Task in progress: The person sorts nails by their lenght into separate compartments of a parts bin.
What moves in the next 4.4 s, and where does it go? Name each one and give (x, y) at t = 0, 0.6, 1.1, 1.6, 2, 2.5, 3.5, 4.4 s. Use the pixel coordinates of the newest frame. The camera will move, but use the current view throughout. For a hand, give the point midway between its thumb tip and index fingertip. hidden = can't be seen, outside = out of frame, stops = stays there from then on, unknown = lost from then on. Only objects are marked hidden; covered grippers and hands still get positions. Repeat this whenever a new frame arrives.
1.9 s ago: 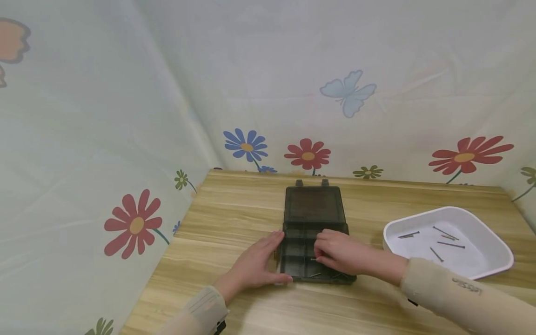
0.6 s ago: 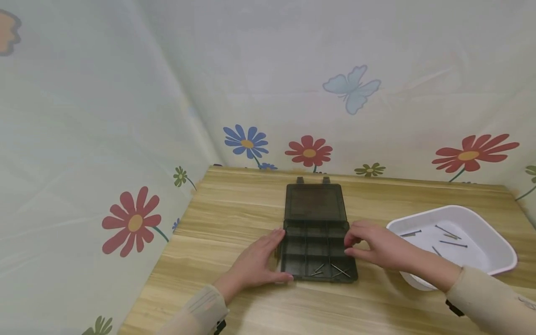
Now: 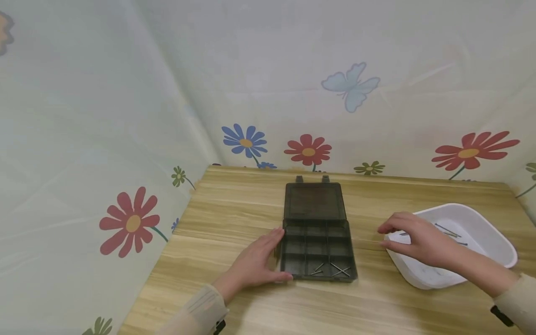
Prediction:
right hand: (372, 238) (400, 234) (410, 232) (407, 240) (405, 240) (404, 240) (400, 242) (391, 230)

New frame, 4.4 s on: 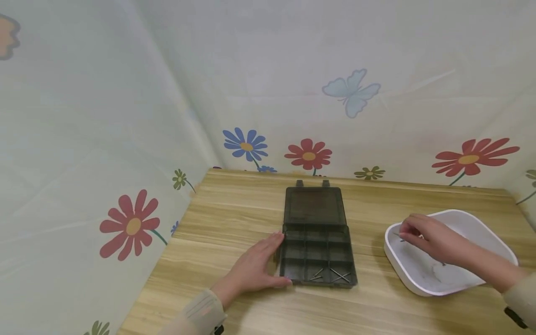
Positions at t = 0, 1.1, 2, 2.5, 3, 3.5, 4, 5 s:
short steel nail: (399, 234) (321, 266) (320, 275) stops
right hand: (391, 236) (317, 262) (333, 254) (375, 244) (401, 238) (407, 237) (403, 240) (404, 246)

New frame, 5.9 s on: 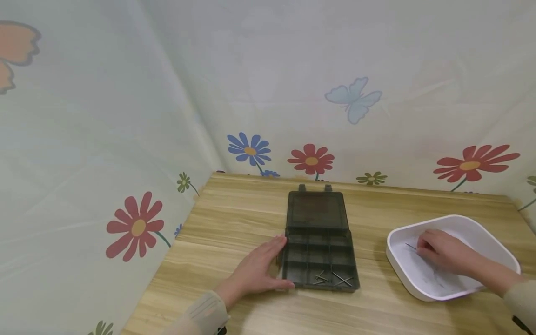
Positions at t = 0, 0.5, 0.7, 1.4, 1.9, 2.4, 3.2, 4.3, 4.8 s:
long steel nail: (415, 248) (393, 236) (375, 245) (341, 272) (342, 272) (342, 280) stops
right hand: (408, 249) (388, 239) (370, 246) (339, 266) (339, 266) (343, 261) (397, 246) (427, 253) (426, 259)

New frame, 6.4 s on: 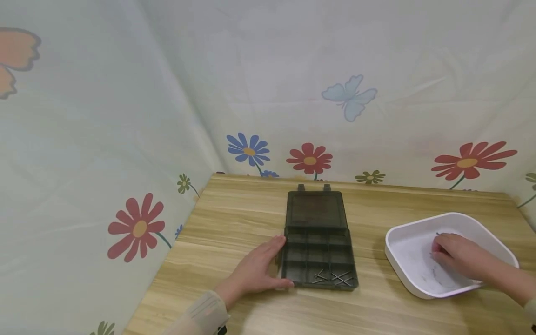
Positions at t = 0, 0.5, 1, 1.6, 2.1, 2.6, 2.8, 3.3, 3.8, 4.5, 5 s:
short steel nail: (435, 252) (399, 233) (345, 247) (318, 266) (315, 271) stops
right hand: (423, 252) (391, 234) (338, 247) (314, 262) (317, 256) (343, 248) (358, 244) (397, 238) (423, 235) (433, 236) (433, 238)

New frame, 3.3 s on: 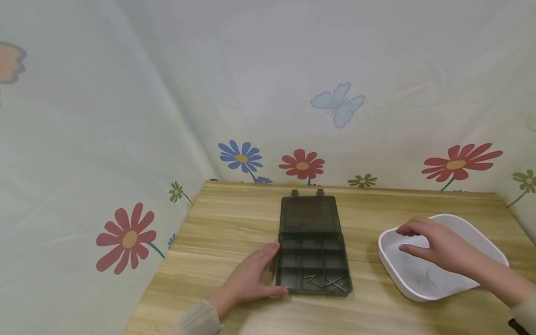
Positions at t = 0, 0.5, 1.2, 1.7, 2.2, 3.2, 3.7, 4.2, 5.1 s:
long steel nail: (440, 240) (440, 240) (440, 240) (440, 240) (440, 240) (435, 245) (430, 233) (425, 221) (366, 217)
right hand: (390, 241) (415, 238) (425, 238) (426, 240) (423, 241) (423, 241) (420, 235) (414, 225) (359, 219)

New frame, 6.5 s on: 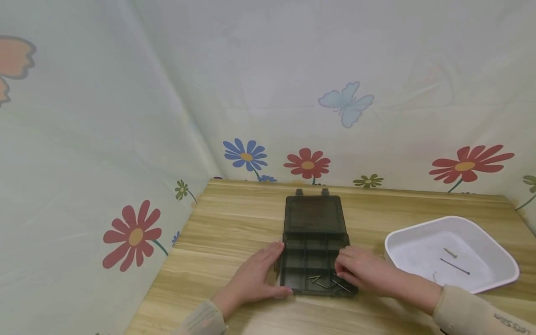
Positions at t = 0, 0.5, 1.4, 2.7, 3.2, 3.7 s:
right hand: (331, 271) (328, 273) (358, 260) (432, 245) (438, 250) (442, 252)

